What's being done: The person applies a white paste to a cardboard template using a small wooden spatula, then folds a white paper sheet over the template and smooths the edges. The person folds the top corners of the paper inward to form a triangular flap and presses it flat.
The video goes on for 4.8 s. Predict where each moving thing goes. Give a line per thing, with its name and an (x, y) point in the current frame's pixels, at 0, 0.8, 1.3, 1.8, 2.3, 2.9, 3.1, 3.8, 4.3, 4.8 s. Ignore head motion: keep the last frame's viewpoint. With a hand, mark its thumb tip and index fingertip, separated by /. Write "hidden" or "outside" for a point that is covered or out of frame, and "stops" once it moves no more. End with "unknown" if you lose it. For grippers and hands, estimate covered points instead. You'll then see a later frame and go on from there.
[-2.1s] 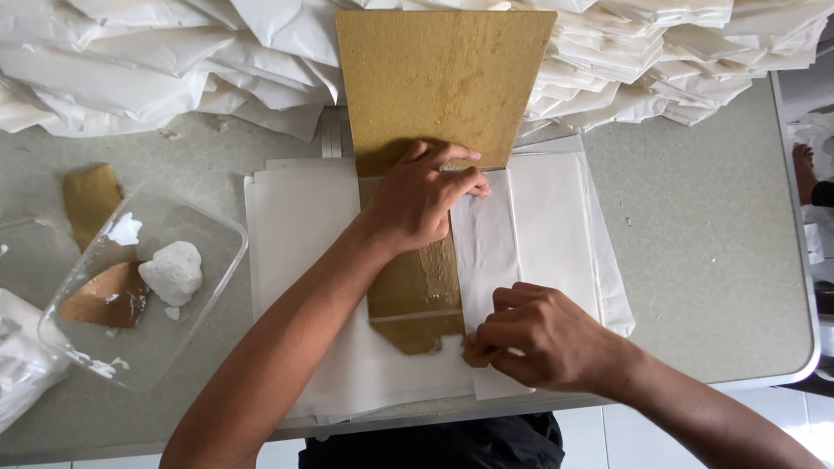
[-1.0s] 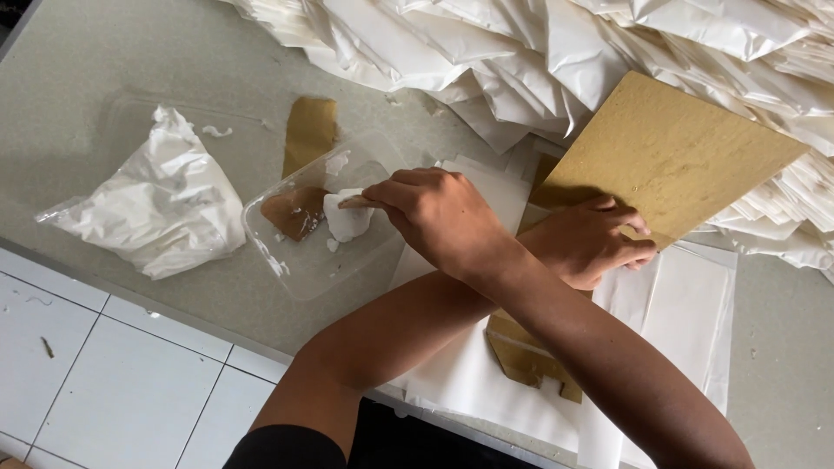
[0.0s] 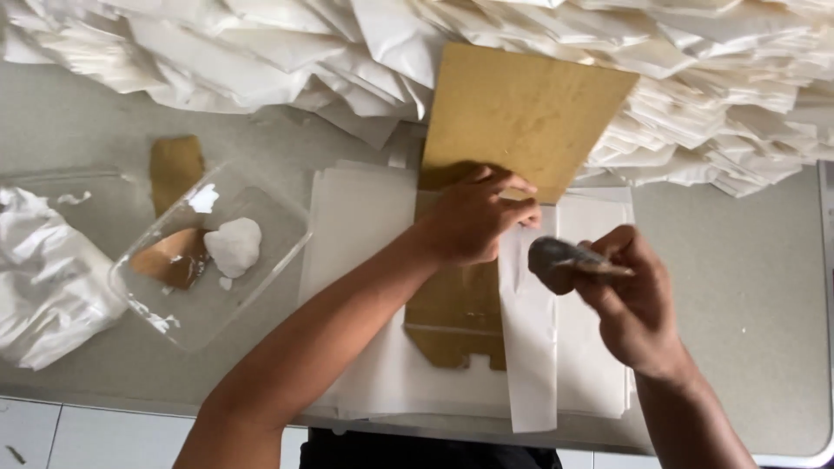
small brown paste spatula: (568, 262) (519, 330) (520, 302) (518, 367) (507, 376) (508, 357) (511, 401) (517, 357) (525, 338) (549, 357)
white paper sheet: (528, 306) (523, 277) (525, 266) (522, 287) (520, 292) (522, 288) (524, 293) stops
right hand: (583, 277)/(593, 272) (527, 329)/(536, 338) (541, 305)/(521, 286) (532, 361)/(514, 370) (519, 376)/(506, 390) (526, 355)/(503, 355) (518, 406)/(521, 416) (532, 360)/(518, 361) (512, 350)/(538, 353) (542, 360)/(528, 349)

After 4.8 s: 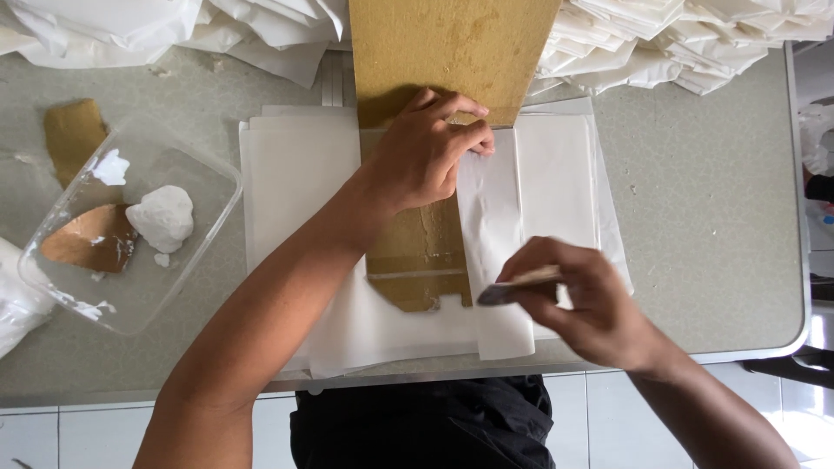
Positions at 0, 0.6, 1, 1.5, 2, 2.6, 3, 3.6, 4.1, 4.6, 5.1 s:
small brown paste spatula: (513, 290) (475, 339) (491, 265) (481, 357) (478, 326) (479, 318) (480, 295) (465, 358) (180, 182) (151, 176) (151, 176)
white paper sheet: (493, 234) (492, 235) (492, 216) (492, 235) (491, 233) (493, 234) (492, 233) (494, 233) (490, 199) (488, 215) (487, 237)
right hand: (507, 295)/(491, 284) (476, 325)/(476, 330) (493, 261)/(485, 248) (472, 343)/(488, 355) (475, 327)/(474, 340) (478, 319)/(477, 334) (487, 304)/(477, 303) (492, 357)/(487, 369) (220, 162)/(209, 185) (228, 210)/(228, 226) (555, 114)/(511, 146)

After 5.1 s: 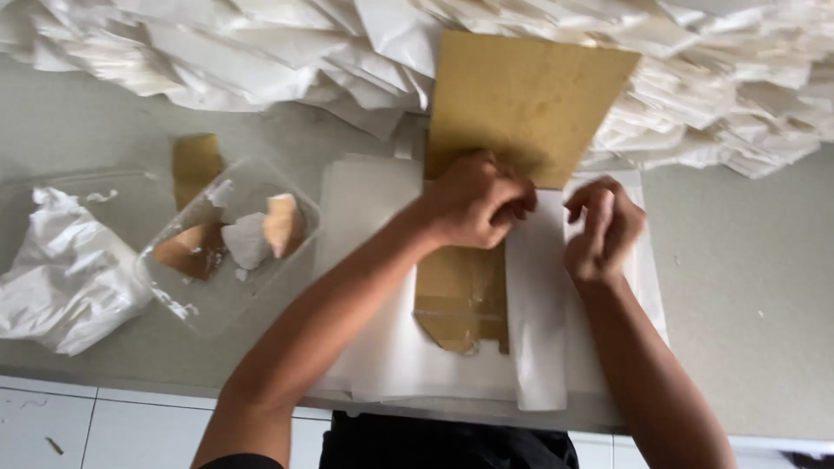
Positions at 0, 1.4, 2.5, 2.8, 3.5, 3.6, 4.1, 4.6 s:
white paper sheet: (536, 293) (536, 294) (538, 290) (538, 293) (475, 292) (478, 293) stops
left hand: (512, 211)/(524, 216) (393, 192)/(404, 180) (392, 218)/(399, 173) (360, 206)/(354, 167) (503, 198)/(513, 175) (504, 200)/(513, 180) (492, 193)/(498, 179) (493, 193)/(497, 182)
right hand: (611, 192)/(566, 213) (553, 180)/(561, 176) (542, 192)/(558, 175) (544, 191)/(550, 176) (540, 189)/(549, 180) (537, 189)/(549, 180) (545, 186)/(561, 174) (541, 256)/(559, 181)

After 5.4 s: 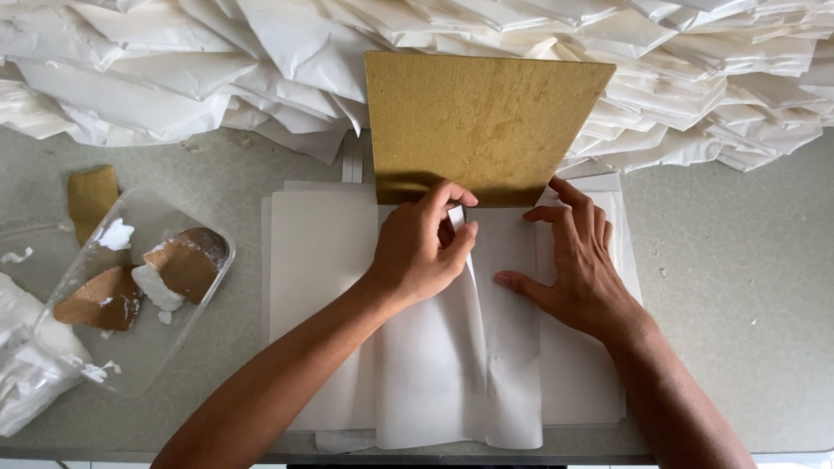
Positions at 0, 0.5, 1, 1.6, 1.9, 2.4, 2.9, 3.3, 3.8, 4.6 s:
white paper sheet: (456, 326) (461, 328) (460, 331) (464, 332) (481, 332) (462, 317) (464, 311) (463, 329) (463, 332) (464, 350)
left hand: (473, 227)/(472, 212) (447, 254)/(458, 253) (440, 277)/(467, 263) (458, 263)/(483, 226) (459, 302)/(479, 277) (480, 406)/(487, 359) (475, 377)/(495, 348) (456, 259)/(480, 234) (459, 267)/(480, 233) (480, 315)/(489, 248)
right hand: (501, 280)/(526, 218) (500, 280)/(528, 219) (509, 262)/(509, 226) (514, 251)/(530, 206) stops

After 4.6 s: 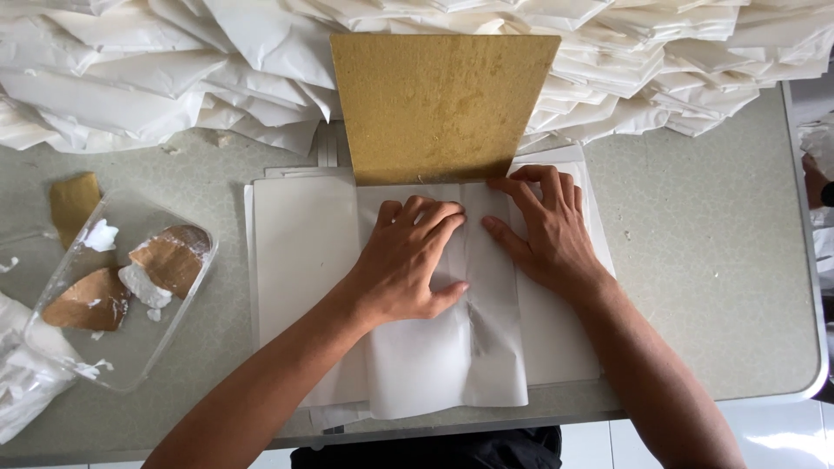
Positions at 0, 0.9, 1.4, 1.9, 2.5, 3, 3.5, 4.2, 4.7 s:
white paper sheet: (446, 320) (442, 339) (472, 303) (474, 302) (443, 295) (444, 296) stops
left hand: (458, 286)/(461, 222) (463, 305)/(482, 250) (467, 343)/(480, 265) (464, 373)/(482, 278) (449, 256)/(442, 199) (459, 253)/(453, 200) (442, 239)/(430, 193) (365, 201)/(380, 188) (412, 285)/(413, 243)

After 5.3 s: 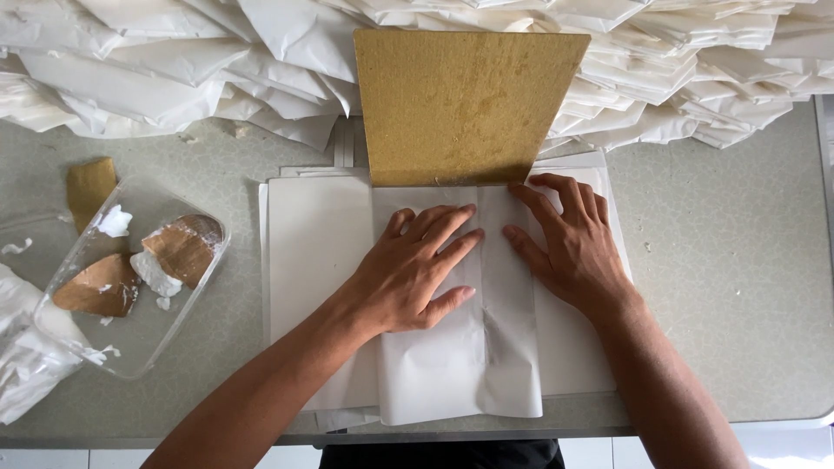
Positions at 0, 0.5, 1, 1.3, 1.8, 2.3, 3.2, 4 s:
gold hinged cardboard template: (455, 138) (457, 138) (450, 230) (452, 231) (453, 231) (434, 221) (427, 300) (442, 349)
white paper sheet: (463, 313) (463, 313) (463, 313) (463, 313) (455, 375) (434, 396) (588, 200) (460, 216)
left hand: (467, 291)/(476, 238) (368, 186)/(373, 191) (364, 185)/(392, 199) (432, 240)/(431, 201) (434, 237)/(427, 229) (295, 172)/(294, 150) (352, 189)/(399, 198) (376, 190)/(380, 192)
right hand: (509, 230)/(514, 191) (514, 231)/(559, 157) (582, 208)/(556, 169) (515, 226)/(522, 193) (507, 213)/(552, 168) (505, 169)/(503, 139) (309, 275)/(338, 267) (332, 427)/(369, 400)

